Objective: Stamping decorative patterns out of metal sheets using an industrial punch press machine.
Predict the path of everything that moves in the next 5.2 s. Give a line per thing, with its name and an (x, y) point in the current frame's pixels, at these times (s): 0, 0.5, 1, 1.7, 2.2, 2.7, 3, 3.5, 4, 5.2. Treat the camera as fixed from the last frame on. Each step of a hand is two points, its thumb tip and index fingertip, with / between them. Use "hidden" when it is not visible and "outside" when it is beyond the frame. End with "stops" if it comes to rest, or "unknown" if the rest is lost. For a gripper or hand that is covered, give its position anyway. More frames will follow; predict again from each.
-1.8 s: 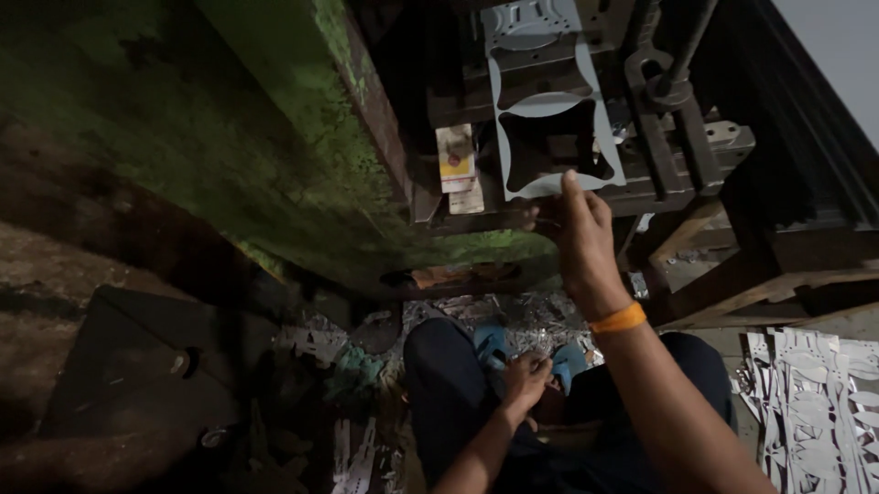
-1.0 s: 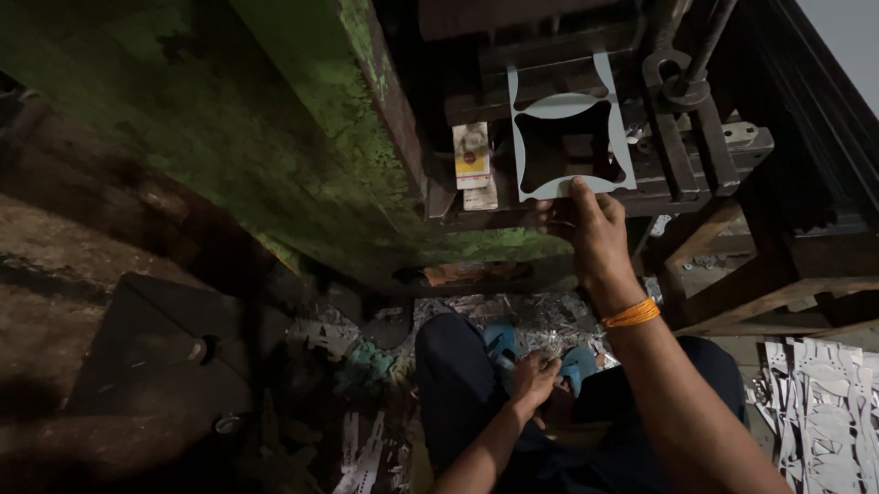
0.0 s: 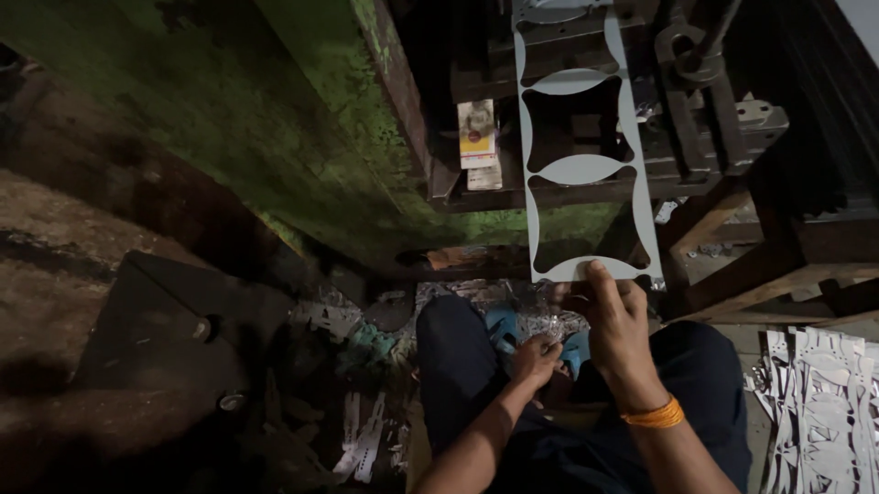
punched metal strip: (580, 137) (586, 141) (589, 140) (583, 142) (600, 153) (590, 208) (588, 211) (587, 214) (584, 211) (654, 230)
left hand: (561, 344)/(557, 340) (565, 346)/(561, 341) (566, 347)/(561, 344) (564, 349)/(560, 346) (562, 345)/(557, 341) (558, 342)/(556, 344) (560, 341)/(556, 337) (560, 342)/(554, 346) (547, 323)/(552, 329) (589, 262)/(614, 258)
right hand: (598, 264)/(572, 279) (600, 267)/(570, 284) (600, 268)/(571, 285) (603, 262)/(573, 279) (638, 293)/(613, 297) (615, 390)/(603, 389) (614, 386)/(584, 407) (612, 387)/(587, 408) (607, 396)/(592, 398) (726, 487)/(722, 479)

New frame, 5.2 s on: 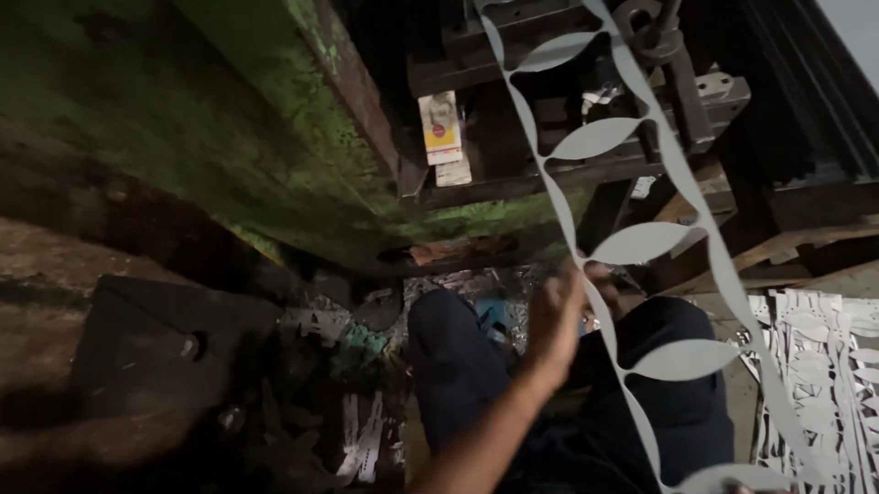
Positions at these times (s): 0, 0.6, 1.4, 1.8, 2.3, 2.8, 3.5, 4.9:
punched metal strip: (632, 233) (650, 215) outside outside outside outside outside hidden
left hand: (569, 267)/(596, 259) (555, 144)/(562, 133) outside outside (793, 363)/(778, 363) (731, 346)/(724, 343) (742, 371)/(734, 361) (537, 341)/(533, 336)
right hand: (722, 470)/(718, 463) (786, 466)/(777, 450) outside outside outside outside (722, 429)/(716, 429) (559, 343)/(555, 339)

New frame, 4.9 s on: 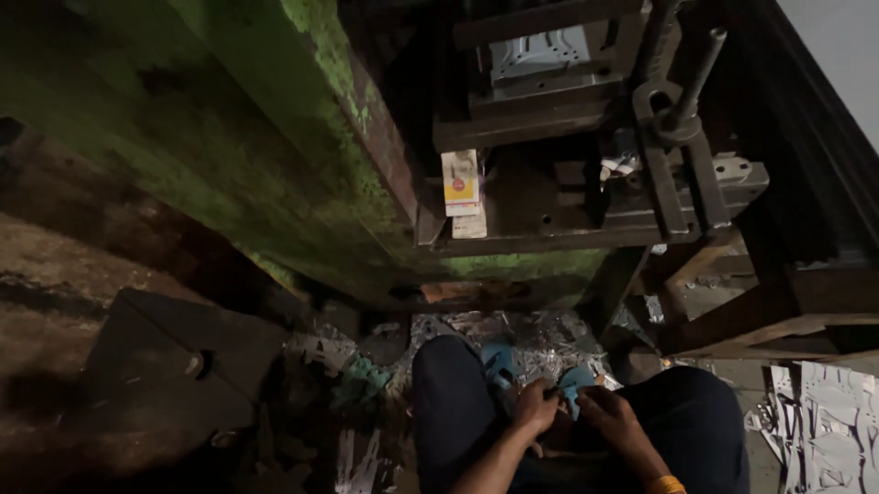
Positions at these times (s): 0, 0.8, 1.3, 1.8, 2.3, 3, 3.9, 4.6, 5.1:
punched metal strip: hidden hidden (549, 88) (549, 88) (549, 88) (549, 88) (559, 136) (563, 137) (564, 141)
left hand: (559, 391)/(555, 385) (557, 390)/(552, 386) (559, 394)/(556, 387) (559, 393)/(555, 398) (555, 395)/(552, 379) (565, 388)/(566, 388) (569, 381)/(560, 380) (564, 413)/(564, 381) (571, 387)/(562, 395)
right hand: (583, 397)/(579, 391) (583, 399)/(578, 391) (584, 399)/(579, 391) (576, 370)/(568, 361) (583, 385)/(575, 380) (574, 361)/(570, 351) (579, 199)/(559, 212) (577, 207)/(558, 218) (582, 211)/(566, 222)

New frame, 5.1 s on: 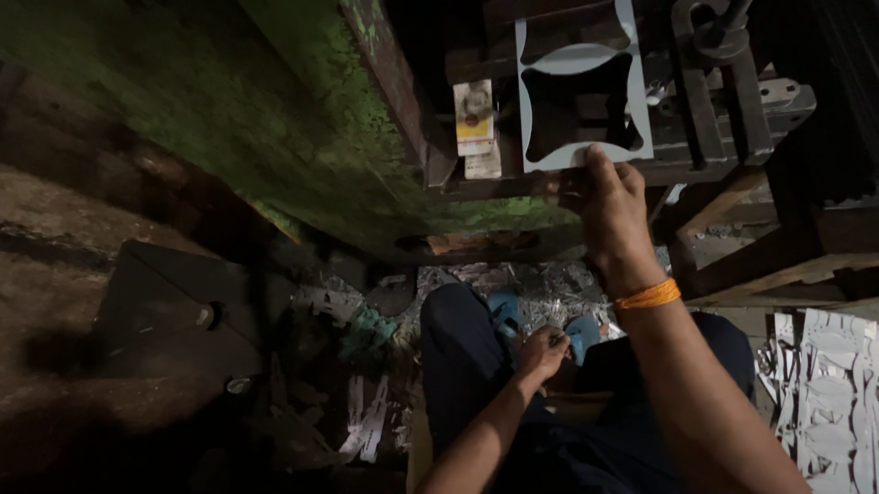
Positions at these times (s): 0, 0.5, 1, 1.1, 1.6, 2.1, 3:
punched metal strip: (580, 75) (589, 45) (586, 139) (589, 136) (591, 132) (596, 143) (607, 160)
right hand: (598, 150)/(579, 163) (607, 112)/(589, 123) (608, 261)/(578, 270) (609, 260)/(579, 271) (611, 265)/(580, 276) (614, 263)/(582, 279) (641, 373)/(638, 357)

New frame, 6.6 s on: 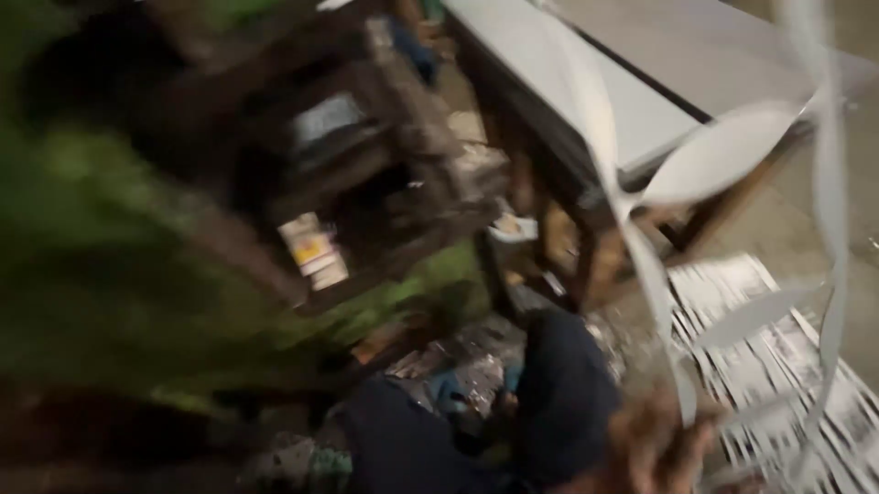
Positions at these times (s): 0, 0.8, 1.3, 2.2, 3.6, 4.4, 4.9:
punched metal strip: (728, 206) outside (772, 375) (718, 370) stops
left hand: (635, 370)/(633, 347) (810, 360)/(807, 362) (662, 365)/(645, 365) (637, 389)/(628, 382) (451, 398)/(448, 391) (453, 389)/(447, 379) (463, 368)/(453, 362)
right hand: (748, 465)/(724, 451) outside outside outside (596, 407)/(602, 399) (602, 455)/(606, 454) (599, 445)/(605, 432)

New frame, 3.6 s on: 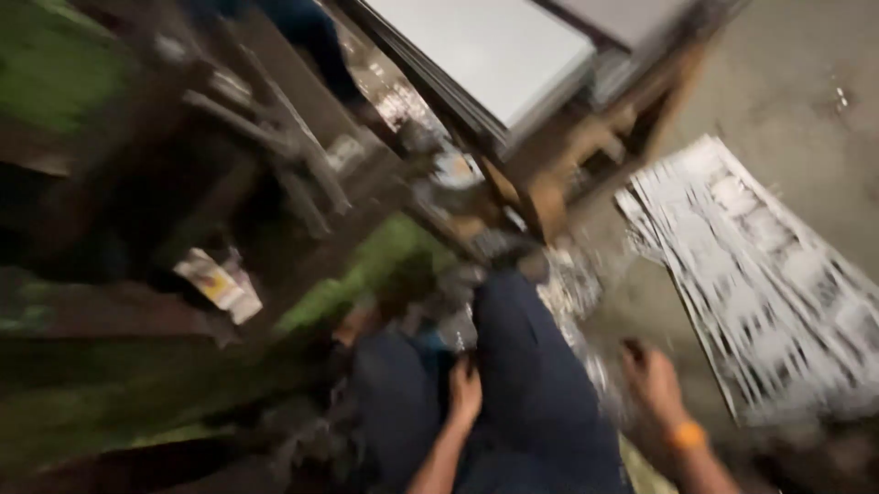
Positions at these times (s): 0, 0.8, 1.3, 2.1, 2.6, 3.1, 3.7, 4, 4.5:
left hand: (473, 359)/(470, 352) (475, 348)/(469, 338) (480, 327)/(471, 321) (495, 308)/(500, 313) (654, 229)/(651, 233) (696, 280)/(668, 280) (678, 297)/(667, 296) (670, 269)/(661, 266) (639, 275)/(624, 271)
right hand: (617, 347)/(622, 336) (631, 384)/(636, 382) (626, 378)/(631, 363) (671, 382)/(661, 383) (754, 342)/(744, 349) (804, 370)/(799, 385) (807, 434)/(794, 432) (819, 459)/(802, 467) (749, 344)/(740, 347)

